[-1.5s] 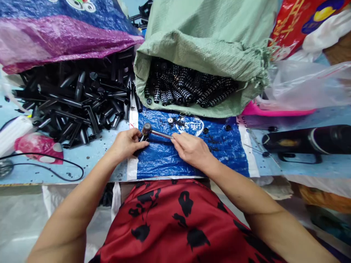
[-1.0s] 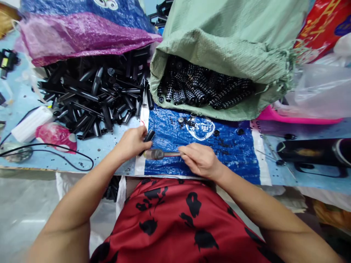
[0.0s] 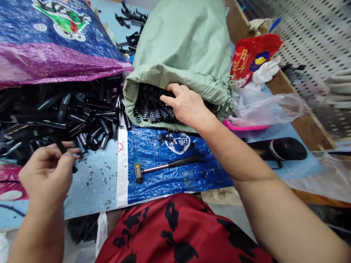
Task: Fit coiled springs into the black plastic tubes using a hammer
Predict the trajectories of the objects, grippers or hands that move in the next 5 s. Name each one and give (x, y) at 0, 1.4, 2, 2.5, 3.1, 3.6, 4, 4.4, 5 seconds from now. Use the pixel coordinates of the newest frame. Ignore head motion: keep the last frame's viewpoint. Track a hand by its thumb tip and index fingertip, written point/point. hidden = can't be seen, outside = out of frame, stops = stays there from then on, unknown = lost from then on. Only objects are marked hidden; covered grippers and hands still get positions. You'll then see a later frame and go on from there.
small hammer with black grip: (167, 166) (167, 166) (167, 166) (171, 154) (159, 177) (168, 170) stops
black plastic tube: (65, 153) (150, 160) (153, 165) (133, 161) (131, 161) hidden hidden hidden hidden
black and silver coiled spring: hidden (159, 158) (159, 168) hidden hidden hidden hidden hidden hidden
black plastic tube: hidden hidden hidden hidden hidden hidden hidden (96, 147) (113, 165)
black and silver coiled spring: hidden hidden hidden hidden hidden hidden (168, 111) (179, 127) (168, 156)
left hand: (80, 151)/(70, 159) (160, 159)/(156, 163) (159, 159)/(156, 155) (139, 164)/(133, 161) (133, 167)/(125, 166) (107, 148)/(103, 149) (108, 142)/(103, 148) (100, 148)/(95, 148) (121, 150)/(114, 149)
right hand: (168, 101)/(161, 100) (159, 180)/(164, 147) (154, 188)/(163, 149) (172, 160)/(167, 158) (159, 179)/(158, 176) (162, 154)/(162, 151) (169, 113)/(170, 108) (185, 125)/(175, 122) (172, 134)/(159, 143)

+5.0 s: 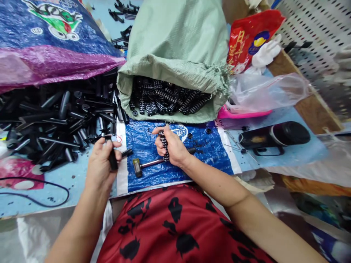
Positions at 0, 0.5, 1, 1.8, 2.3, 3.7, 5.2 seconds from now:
small hammer with black grip: (165, 160) (165, 160) (165, 160) (173, 154) (171, 173) (180, 154) (180, 154)
black plastic tube: (111, 154) (140, 152) (146, 159) (140, 161) (142, 158) hidden hidden
black and silver coiled spring: (163, 145) (149, 151) (150, 161) hidden hidden hidden hidden
black plastic tube: (124, 155) (124, 155) (124, 155) (124, 155) (124, 155) (114, 147) (148, 154)
black and silver coiled spring: hidden hidden hidden hidden hidden (181, 126) (152, 160)
left hand: (117, 140)/(112, 140) (155, 152)/(150, 153) (147, 153)/(148, 149) (146, 161)/(143, 158) (148, 162)/(139, 159) (113, 149)/(106, 146) (149, 151)/(149, 149)
right hand: (166, 123)/(155, 133) (150, 173)/(151, 133) (150, 177)/(151, 148) (176, 155)/(173, 153) (169, 173)/(163, 166) (184, 123)/(180, 120) (151, 176)/(155, 145)

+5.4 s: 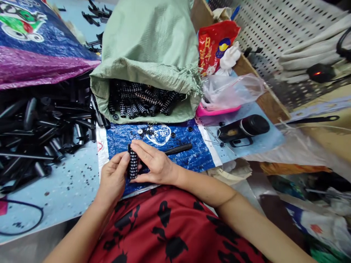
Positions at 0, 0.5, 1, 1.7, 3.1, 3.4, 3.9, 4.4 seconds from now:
small hammer with black grip: (162, 154) (161, 157) (135, 174) (154, 161) (156, 158) stops
black plastic tube: (129, 161) (116, 158) (120, 158) hidden hidden hidden hidden hidden
black plastic tube: hidden hidden hidden hidden (108, 155) (131, 152) (125, 154) (128, 163)
black and silver coiled spring: hidden hidden hidden hidden (146, 149) (138, 148) (132, 163) (131, 163)
left hand: (129, 155)/(131, 155) (122, 159)/(118, 157) (126, 162)/(116, 162) (82, 157)/(79, 159) (114, 149)/(110, 149) (143, 154)/(138, 151) (122, 150)/(130, 158) (126, 156)/(128, 154)
right hand: (131, 183)/(132, 144) (154, 158)/(153, 155) (132, 174)/(129, 168) (144, 151)/(145, 148) (141, 130)/(135, 140) (140, 133)/(131, 136) (132, 181)/(130, 145) (136, 187)/(132, 147)

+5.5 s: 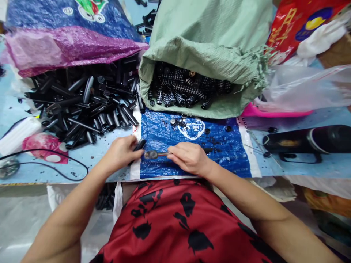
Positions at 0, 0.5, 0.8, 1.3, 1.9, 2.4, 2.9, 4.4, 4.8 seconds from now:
small hammer with black grip: (177, 153) (188, 145) stops
black plastic tube: hidden hidden (125, 115) (119, 115) (167, 136) (160, 137) (157, 137) hidden hidden
black and silver coiled spring: hidden hidden hidden (185, 121) (177, 131) (166, 143) (161, 136) hidden hidden
left hand: (140, 155)/(131, 153) (132, 113)/(121, 120) (126, 116)/(121, 120) (126, 116)/(120, 110) (180, 138)/(172, 136) (160, 129)/(164, 138) (161, 137)/(156, 133) (133, 113)/(121, 121) (127, 111)/(120, 113)
right hand: (171, 158)/(169, 153) (185, 122)/(182, 121) (187, 85)/(182, 85) (189, 104)/(176, 109) (183, 121)/(168, 116) (164, 160)/(174, 125) (166, 162)/(171, 131) (192, 110)/(189, 109) (198, 96)/(198, 88)

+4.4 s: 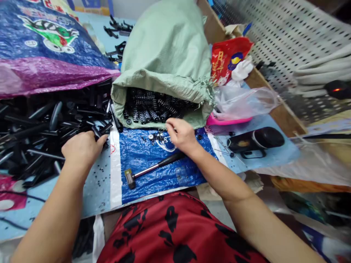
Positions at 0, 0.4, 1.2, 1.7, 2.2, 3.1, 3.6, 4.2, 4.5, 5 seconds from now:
small hammer with black grip: (157, 165) (157, 165) (157, 165) (157, 165) (157, 165) (151, 160) (154, 172) (154, 169) stops
black plastic tube: hidden (95, 136) (133, 156) (139, 156) (142, 161) (120, 169) (97, 195) hidden hidden hidden
black and silver coiled spring: hidden (164, 107) (167, 148) (148, 152) (146, 165) hidden hidden hidden hidden hidden
black plastic tube: hidden hidden hidden hidden hidden hidden hidden hidden (105, 138) (68, 122)
black and silver coiled spring: hidden hidden hidden hidden hidden hidden hidden hidden (179, 111) (184, 119)
left hand: (110, 136)/(96, 146) (102, 135)/(94, 138) (139, 147)/(139, 150) (152, 157)/(146, 159) (142, 154)/(146, 152) (129, 166)/(122, 164) (109, 190)/(101, 187) (104, 128)/(101, 132) (111, 134)/(102, 135) (86, 127)/(83, 120)
right hand: (164, 128)/(163, 126) (169, 114)/(169, 107) (169, 130)/(157, 136) (147, 176)/(149, 137) (145, 182)/(149, 153) (152, 164)/(150, 161) (153, 176)/(149, 171) (180, 117)/(181, 116) (177, 115)/(184, 107) (183, 123)/(186, 114)

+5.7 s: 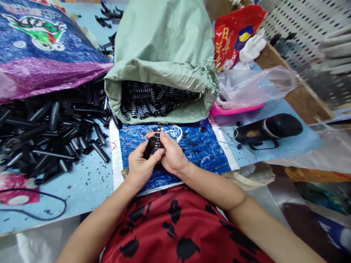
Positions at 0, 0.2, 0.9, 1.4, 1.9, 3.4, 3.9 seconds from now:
small hammer with black grip: (154, 164) (154, 164) (154, 164) (154, 164) (164, 150) (165, 159) (165, 159)
black plastic tube: (149, 148) (136, 153) (136, 174) (132, 170) (128, 157) hidden hidden
black and silver coiled spring: (157, 143) (143, 150) (137, 175) (136, 171) hidden hidden hidden
black plastic tube: (100, 151) (100, 151) (100, 151) (100, 151) (100, 151) (88, 152) (104, 156)
black and silver coiled spring: hidden hidden hidden hidden hidden (146, 109) (158, 110)
left hand: (161, 151)/(154, 147) (153, 154)/(149, 152) (137, 163)/(139, 164) (131, 163)/(134, 162) (132, 158)/(129, 156) (94, 154)/(86, 153) (109, 149)/(106, 148)
right hand: (163, 130)/(148, 134) (148, 176)/(147, 135) (140, 186)/(130, 165) (137, 190)/(130, 153) (164, 156)/(161, 154) (150, 113)/(152, 108) (167, 119)/(166, 112)

